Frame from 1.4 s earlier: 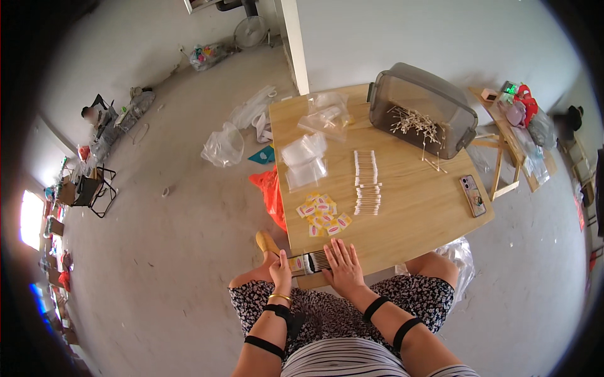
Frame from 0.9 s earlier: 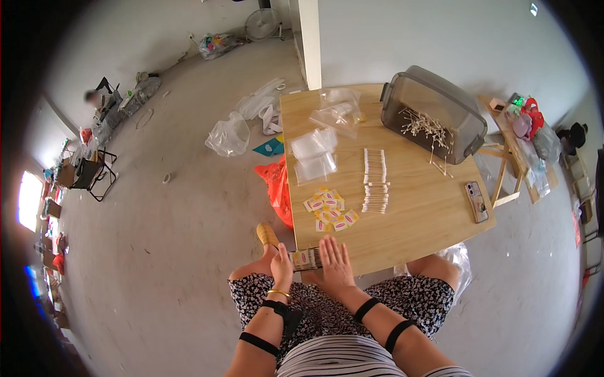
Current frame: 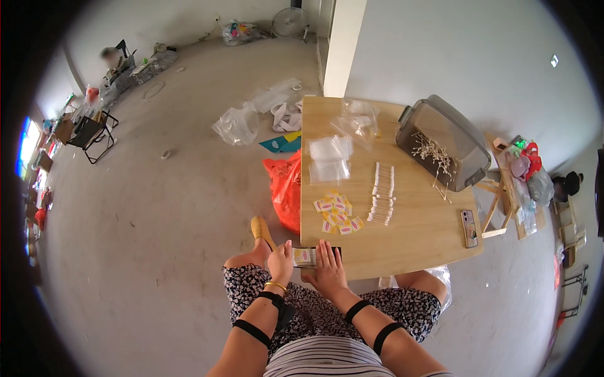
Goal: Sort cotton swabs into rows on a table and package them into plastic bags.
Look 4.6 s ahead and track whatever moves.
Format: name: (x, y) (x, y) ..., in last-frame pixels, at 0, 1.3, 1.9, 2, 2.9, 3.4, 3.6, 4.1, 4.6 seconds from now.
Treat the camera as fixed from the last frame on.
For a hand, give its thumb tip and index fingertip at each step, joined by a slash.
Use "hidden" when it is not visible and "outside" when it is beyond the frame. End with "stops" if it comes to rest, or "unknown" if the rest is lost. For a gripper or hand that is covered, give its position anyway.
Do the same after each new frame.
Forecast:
left hand: (290, 241)/(288, 250) (307, 295)/(291, 309) (85, 264)/(68, 245) (90, 260)/(79, 238) (95, 238)/(102, 212) (109, 277)/(127, 267) (160, 261)/(146, 219) (190, 187)/(172, 138) (206, 151)/(184, 103)
right hand: (303, 275)/(320, 244) (479, 254)/(481, 277) (548, 323)/(557, 316) (548, 325)/(554, 314) (530, 334)/(525, 328) (531, 338)/(525, 334) (524, 329)/(518, 323) (507, 352)/(514, 330) (479, 349)/(480, 339)

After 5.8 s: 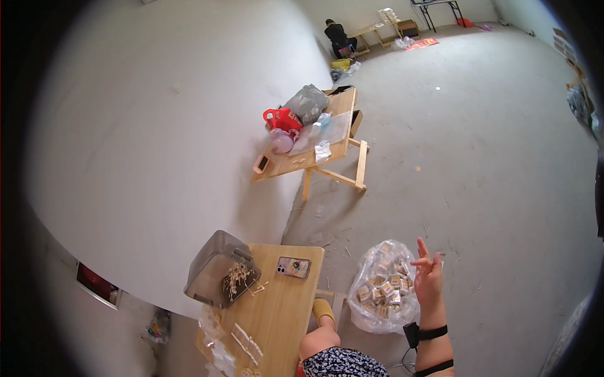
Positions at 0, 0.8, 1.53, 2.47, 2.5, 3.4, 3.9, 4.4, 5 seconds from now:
bunch of cotton swabs: (256, 356) (256, 356) (256, 356) (256, 356) (256, 356) (256, 356) (259, 353) (255, 355) (267, 361)
left hand: outside outside outside outside outside outside outside/(277, 372) (275, 355)/(259, 352) (296, 362)/(276, 357)
right hand: (442, 254)/(413, 262) (414, 247)/(365, 255) (351, 261)/(311, 260) (304, 273)/(280, 275) (301, 272)/(281, 269) (268, 341)/(270, 331) (269, 346)/(264, 342) (270, 346)/(265, 345) (289, 351)/(277, 342)

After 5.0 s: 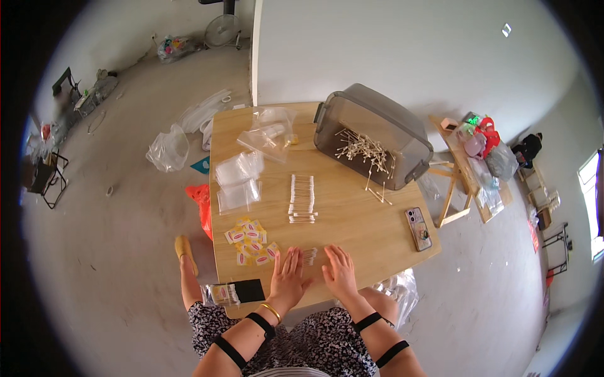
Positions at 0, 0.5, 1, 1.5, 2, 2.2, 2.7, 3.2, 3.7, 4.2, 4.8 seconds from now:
bunch of cotton swabs: (304, 256) (296, 265) stops
left hand: (313, 279)/(301, 252) (304, 282)/(284, 254) (310, 283)/(293, 255) (306, 283)/(292, 255) (307, 240)/(298, 223) (307, 241)/(299, 224) (295, 227)/(290, 218) (287, 247)/(285, 246) (290, 258)/(289, 255) (286, 269)/(274, 244) (299, 278)/(282, 252)
right hand: (326, 267)/(328, 248) (297, 276)/(305, 247) (296, 278)/(303, 250) (301, 282)/(312, 252) (291, 279)/(302, 252) unknown

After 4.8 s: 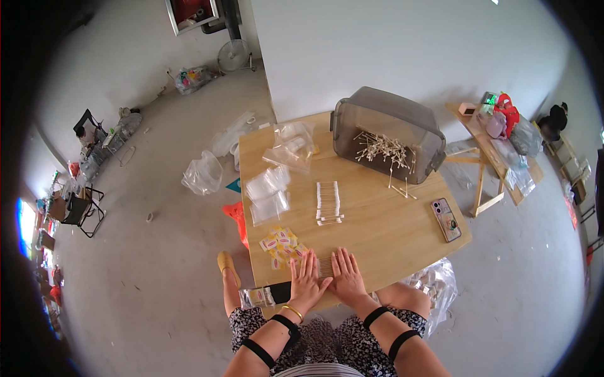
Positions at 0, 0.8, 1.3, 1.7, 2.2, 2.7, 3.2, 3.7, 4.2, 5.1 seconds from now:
bunch of cotton swabs: (326, 267) (293, 288) (283, 292) (275, 294) hidden hidden hidden hidden hidden hidden
bunch of cotton swabs: (328, 212) (328, 212) (328, 212) (328, 212) (328, 212) (328, 212) (330, 212) (329, 215) (329, 227) (334, 245)
left hand: (331, 278)/(314, 255) (242, 281)/(249, 291) (251, 281)/(260, 290) (249, 280)/(258, 292) (250, 280)/(255, 291) (235, 282)/(235, 281) (282, 293)/(282, 291) (291, 296)/(293, 294) (310, 290)/(304, 276) (341, 267)/(328, 240)
right hand: (325, 281)/(335, 253) (294, 298)/(300, 272) (289, 300)/(288, 277) (272, 308)/(280, 278) (270, 312)/(278, 281) (324, 261)/(328, 243) (335, 221)/(334, 207) (335, 218)/(332, 209) (338, 229)/(334, 220) (350, 251)/(356, 233)

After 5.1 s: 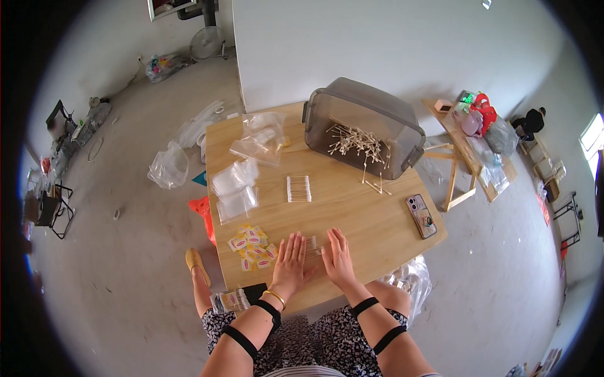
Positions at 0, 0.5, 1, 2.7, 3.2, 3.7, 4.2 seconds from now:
small clear plastic bag with yellow label: (230, 301) (230, 301) (230, 301) (232, 298) (241, 294) stops
bunch of cotton swabs: (308, 244) (308, 248) (306, 257) (269, 291) (255, 294) stops
left hand: (315, 266)/(301, 238) (314, 268)/(304, 242) (308, 269)/(292, 241) (207, 288)/(196, 278) (222, 282)/(229, 292) stops
right hand: (324, 250)/(330, 230) (318, 248)/(316, 229) (318, 266)/(324, 244) (270, 298)/(273, 271) (264, 301)/(262, 278) (249, 308)/(258, 277) (255, 307)/(263, 276)

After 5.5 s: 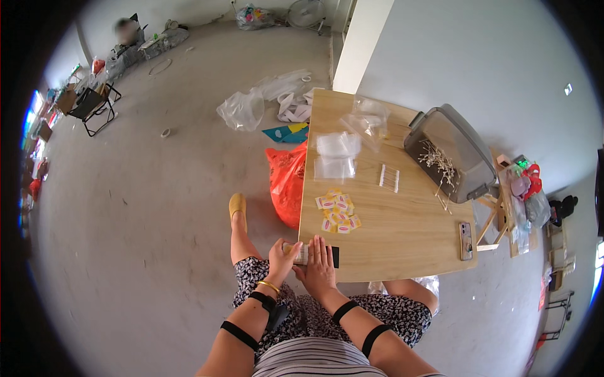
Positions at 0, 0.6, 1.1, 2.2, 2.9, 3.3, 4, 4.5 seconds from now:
bunch of cotton swabs: (389, 180) (389, 180) (389, 180) (389, 181) (385, 190) (381, 207) (385, 212) (382, 231)
left hand: (300, 242)/(292, 246) (283, 234)/(283, 247) (280, 237)/(282, 248) (280, 247)/(280, 245) (309, 260)/(312, 257) (347, 263)/(348, 252) (376, 227)/(374, 204) (368, 250)/(369, 224)
right hand: (294, 267)/(313, 241) (296, 268)/(313, 240) (301, 270)/(312, 242) (386, 196)/(388, 183) (385, 199)/(382, 188) (381, 215)/(379, 203) (396, 217)/(397, 201) (388, 252)/(395, 236)

